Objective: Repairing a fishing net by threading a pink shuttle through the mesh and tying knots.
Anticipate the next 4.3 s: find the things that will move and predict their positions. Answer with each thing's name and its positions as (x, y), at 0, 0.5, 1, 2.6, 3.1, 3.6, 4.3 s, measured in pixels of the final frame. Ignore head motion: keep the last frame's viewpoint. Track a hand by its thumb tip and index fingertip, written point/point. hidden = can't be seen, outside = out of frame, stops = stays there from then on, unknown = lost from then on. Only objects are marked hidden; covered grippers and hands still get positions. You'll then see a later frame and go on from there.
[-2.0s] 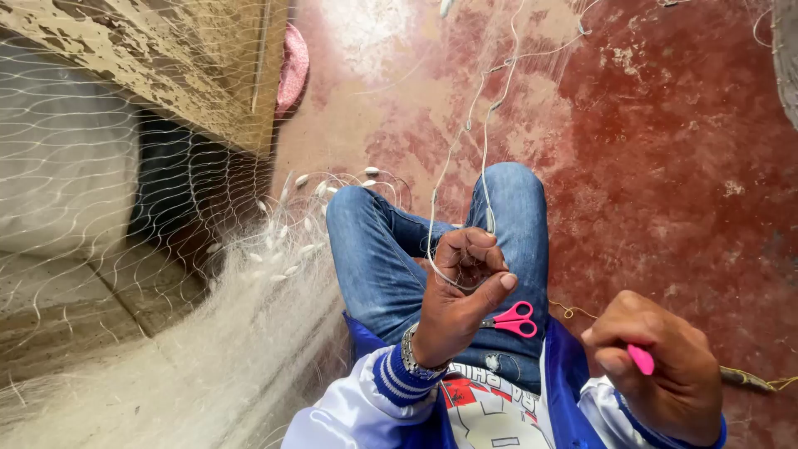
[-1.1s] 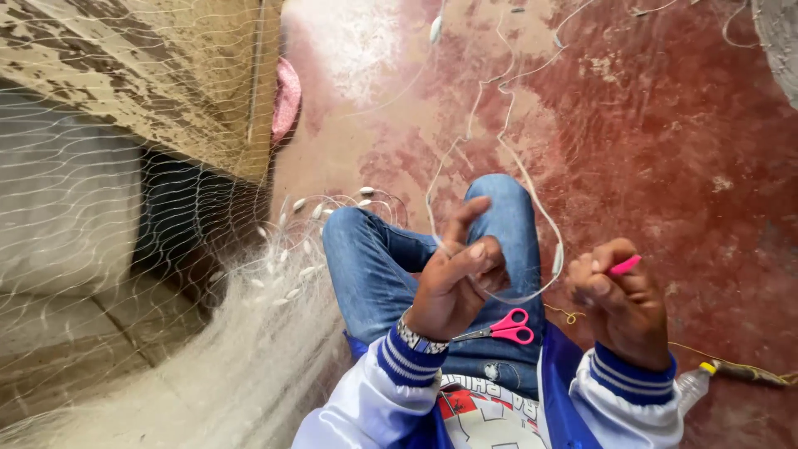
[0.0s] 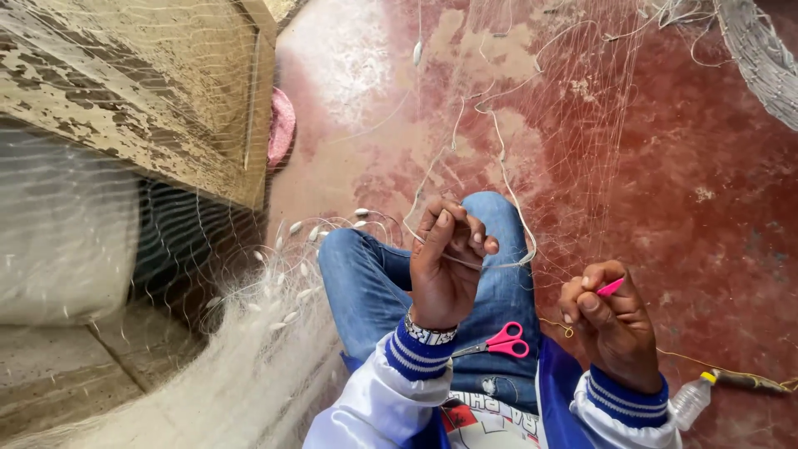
pink netting shuttle: (608, 289) (601, 284) (594, 280) hidden hidden (614, 340) (563, 289)
white mesh fishing net: (224, 368) (223, 367) (221, 368) hidden hidden (254, 330) (243, 369)
white cord with sinkers: (526, 257) (521, 255) (511, 253) hidden hidden (480, 275) (457, 257)
right hand: (584, 300)/(589, 285) (580, 296)/(582, 281) (574, 291)/(572, 262) (662, 420)/(664, 429) unknown

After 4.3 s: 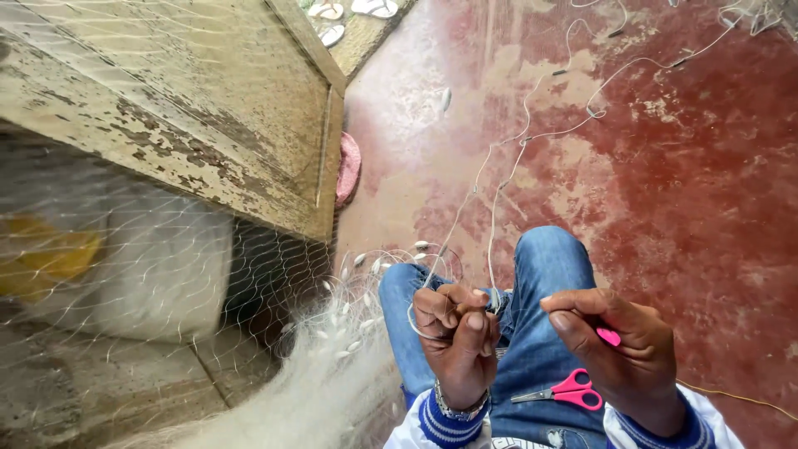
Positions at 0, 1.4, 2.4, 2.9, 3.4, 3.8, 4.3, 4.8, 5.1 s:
pink netting shuttle: (607, 335) (584, 319) (571, 303) (496, 293) (553, 381) (546, 315) (678, 386) (543, 386) (590, 363)
white mesh fishing net: (299, 387) (303, 389) (303, 389) (299, 397) (300, 397) (298, 398) (308, 400) (334, 389) (335, 395)
white cord with sinkers: (494, 297) (494, 294) (499, 292) (489, 275) (487, 276) (486, 277) (489, 284) (512, 299) (509, 300)
left hand: (473, 315)/(447, 319) (474, 319)/(447, 316) (482, 300)/(451, 310) (491, 304)/(459, 311) (485, 296)/(453, 303) (488, 301)/(454, 309) (480, 299)/(449, 308) (487, 300)/(461, 309) (476, 300)/(450, 303)
right hand: (560, 322)/(551, 309) (545, 306)/(540, 292) (560, 307)/(557, 272) (518, 305)/(514, 276) (543, 378)/(527, 371) (537, 325)/(532, 297) (646, 395)/(640, 352) (538, 384)/(529, 365) (577, 369)/(562, 354)

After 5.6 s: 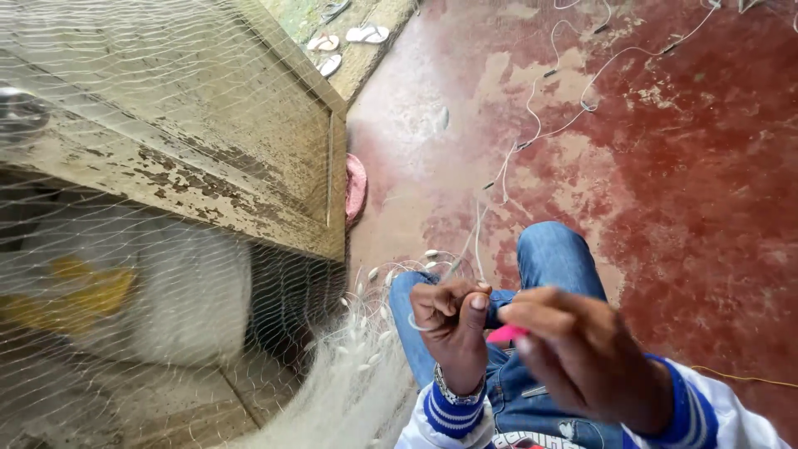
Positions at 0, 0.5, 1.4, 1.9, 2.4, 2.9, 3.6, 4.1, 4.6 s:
pink netting shuttle: (509, 334) (492, 289) (570, 426) (585, 395) (519, 317) (486, 275) (513, 284) (510, 309) (628, 404)
white mesh fishing net: (330, 393) (327, 395) (327, 400) (331, 406) (324, 398) (319, 398) (320, 394) (314, 394) (304, 399)
white cord with sinkers: (483, 281) (499, 280) (460, 274) (490, 295) (502, 301) (485, 256) (498, 293) (499, 279) (495, 301)
left hand: (482, 298)/(448, 309) (478, 301)/(452, 306) (459, 290)/(425, 304) (441, 290)/(423, 291) (464, 281)/(457, 277) (490, 297)/(465, 305) (466, 301)/(447, 295) (479, 302)/(464, 295) (441, 303)/(440, 288)
right hand: (518, 337)/(503, 317) (502, 299)/(504, 279) (579, 433)/(562, 422) (589, 409)/(567, 404) (527, 329)/(515, 318) (489, 286)/(479, 264) (519, 296)/(512, 275) (507, 309)/(502, 292) (625, 405)/(610, 397)

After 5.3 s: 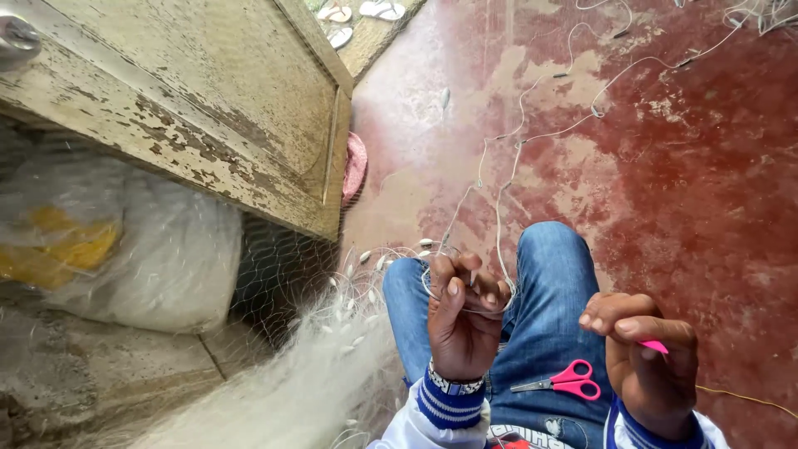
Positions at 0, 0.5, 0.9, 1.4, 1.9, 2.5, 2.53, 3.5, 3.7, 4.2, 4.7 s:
pink netting shuttle: (652, 345) (761, 405) (708, 432) (508, 283) (741, 347) (606, 366) (607, 366) (503, 295) (499, 293) (477, 341) (500, 272)
white mesh fishing net: (299, 380) (301, 380) (310, 378) (301, 378) (301, 380) (304, 378) (304, 378) (282, 379) (268, 385) (264, 404) (265, 401)
white cord with sinkers: (510, 286) (509, 286) (505, 281) (508, 296) (505, 292) (501, 277) (497, 273) (479, 287) (481, 277) (460, 278) (444, 259)
left hand: (454, 287)/(452, 268) (474, 287)/(471, 279) (489, 277)/(477, 273) (471, 282)/(470, 277) (465, 275)/(461, 270) (437, 275)/(437, 271) (432, 275)/(434, 272) (468, 304)/(445, 280) (486, 310)/(457, 281) (509, 316)/(452, 282) (457, 287)/(438, 262)
right hand: (647, 351)/(627, 339) (771, 430)/(768, 409) (675, 403)/(650, 380) (516, 286)/(516, 268) (712, 349)/(693, 326) (608, 371)/(589, 356) (608, 371)/(590, 357) (521, 304)/(511, 285) (510, 306)/(501, 279) (482, 345)/(476, 333) (509, 266)/(498, 269)

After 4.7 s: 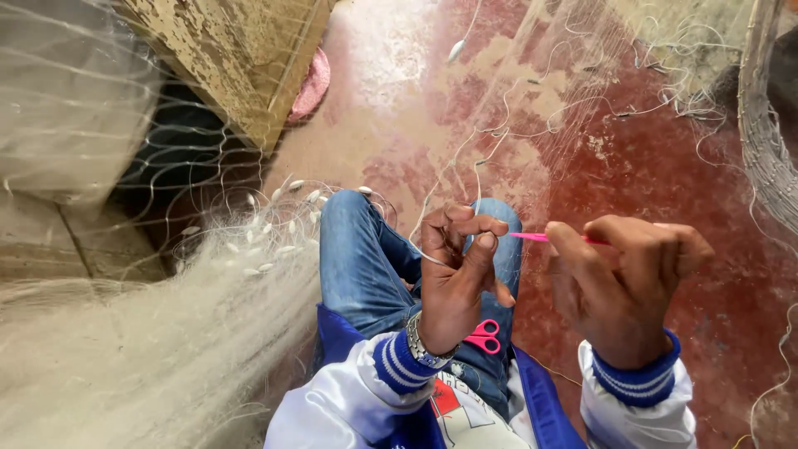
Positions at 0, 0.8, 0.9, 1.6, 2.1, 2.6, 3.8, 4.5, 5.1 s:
pink netting shuttle: (544, 237) (541, 268) (544, 284) (660, 411) (702, 426) (610, 349) (710, 423) (537, 289) (500, 284)
white mesh fishing net: (193, 318) (185, 327) (186, 330) (195, 332) (202, 331) (200, 335) (205, 328) (213, 321) (218, 313)
white cord with sinkers: (479, 210) (483, 205) (481, 206) (475, 216) (481, 219) (481, 219) (482, 222) (486, 235) (493, 236)
left hand: (486, 241)/(466, 211) (491, 240)/(479, 216) (499, 243)/(486, 218) (522, 285)/(491, 232) (530, 283)/(491, 231) (505, 262)/(480, 225) (514, 278)/(486, 233) (530, 299)/(535, 273) (470, 262)/(480, 253)
right hand: (550, 234)/(550, 232) (548, 275)/(546, 238) (552, 292)/(545, 250) (665, 416)/(654, 391) (686, 435)/(681, 417) (587, 328)/(608, 332) (696, 437)/(700, 406) (535, 301)/(547, 285) (475, 346)/(471, 329)

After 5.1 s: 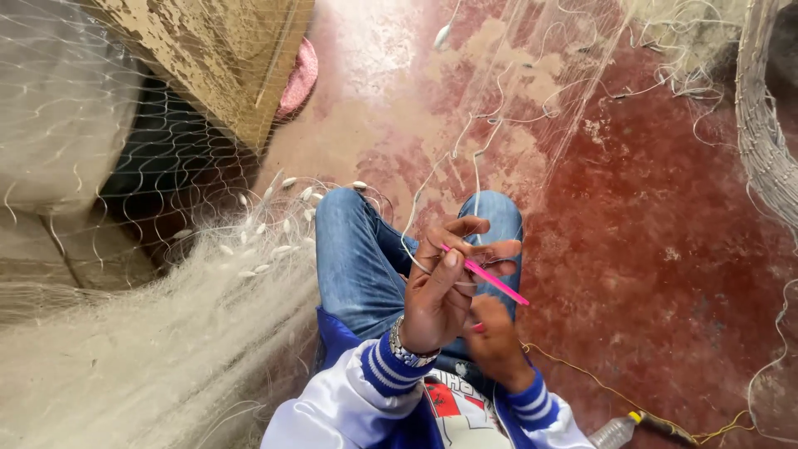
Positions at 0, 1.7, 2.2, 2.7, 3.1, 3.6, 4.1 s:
pink netting shuttle: (485, 274) (499, 285) (471, 264) (451, 266) (486, 283) (503, 282) (507, 285)
pink-handled scissors: (479, 328) (530, 251) (581, 427) (546, 354) (528, 318) (578, 344) (568, 316)
white mesh fishing net: (193, 318) (208, 302) (221, 296) (270, 281) (275, 281) (236, 299) (251, 276)
white cord with sinkers: (478, 226) (482, 221) (482, 222) (488, 226) (519, 240) (543, 266) (519, 242)
left hand: (454, 254)/(464, 243) (495, 281)/(495, 273) (437, 224)/(449, 230) (428, 230)/(434, 224) (460, 240)/(475, 238) (502, 242)/(515, 245) (517, 258)/(530, 265)
right hand: (468, 334)/(463, 316) (529, 262)/(533, 241) outside unknown

